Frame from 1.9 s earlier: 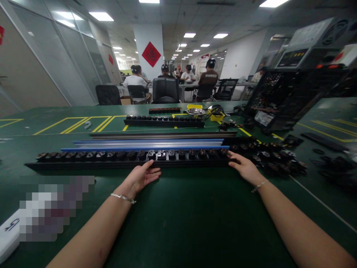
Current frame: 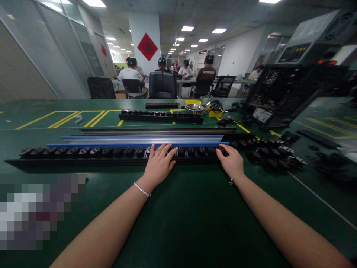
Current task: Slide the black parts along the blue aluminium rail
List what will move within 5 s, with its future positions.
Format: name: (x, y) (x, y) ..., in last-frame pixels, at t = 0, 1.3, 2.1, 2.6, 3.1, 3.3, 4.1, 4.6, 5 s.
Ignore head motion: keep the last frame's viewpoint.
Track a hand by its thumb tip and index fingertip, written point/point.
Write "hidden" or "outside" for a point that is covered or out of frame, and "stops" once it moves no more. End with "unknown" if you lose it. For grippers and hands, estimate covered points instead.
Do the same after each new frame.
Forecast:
black plastic socket module: (223, 151) (228, 150) (228, 150) (228, 150) (231, 150) (232, 150) (235, 150) (244, 151) (245, 151)
left hand: (173, 160)/(177, 149) (199, 169)/(210, 160) (211, 164)/(220, 156) (213, 163)/(218, 156) (211, 163)/(217, 156) (209, 163)/(217, 155) (207, 160)/(214, 152) (205, 162)/(206, 149) (204, 162)/(206, 149)
right hand: (218, 149)/(218, 146) (223, 149)/(223, 146) (222, 150)/(224, 146) (224, 150)/(225, 146) (225, 150)/(227, 146) (226, 149)/(228, 146) (230, 149)/(231, 146) (238, 151)/(240, 146) (240, 152)/(242, 148)

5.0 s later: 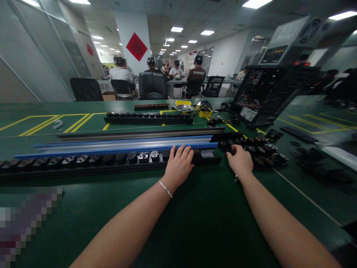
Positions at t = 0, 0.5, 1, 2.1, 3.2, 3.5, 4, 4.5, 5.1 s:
black plastic socket module: (197, 154) (197, 154) (197, 153) (201, 153) (205, 152) (206, 152) (210, 151) (213, 151) (215, 150)
right hand: (228, 152)/(230, 148) (206, 152)/(204, 145) (195, 152)/(195, 148) (198, 152)/(198, 148) (202, 152)/(203, 148) (203, 152)/(204, 148) (206, 151)/(206, 147) (210, 151)/(209, 147) (212, 151)/(212, 146)

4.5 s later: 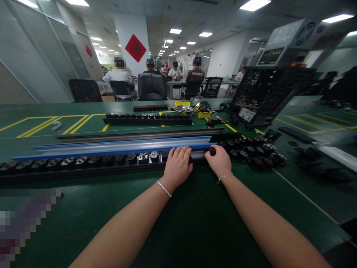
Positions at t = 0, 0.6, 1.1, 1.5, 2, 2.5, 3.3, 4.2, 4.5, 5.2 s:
black plastic socket module: (213, 151) (214, 151) (217, 150) (221, 150) (233, 149) (246, 160) hidden hidden hidden hidden
black plastic socket module: hidden hidden hidden hidden hidden hidden (186, 156) (188, 156) (190, 156) (193, 155)
right hand: (209, 152)/(209, 147) (211, 152)/(211, 147) (213, 151)/(213, 146) (217, 151)/(217, 147) (228, 150)/(229, 147) (244, 166)/(243, 163) (202, 153)/(199, 149) (186, 156)/(185, 149) (187, 156)/(187, 149) (192, 155)/(190, 148)

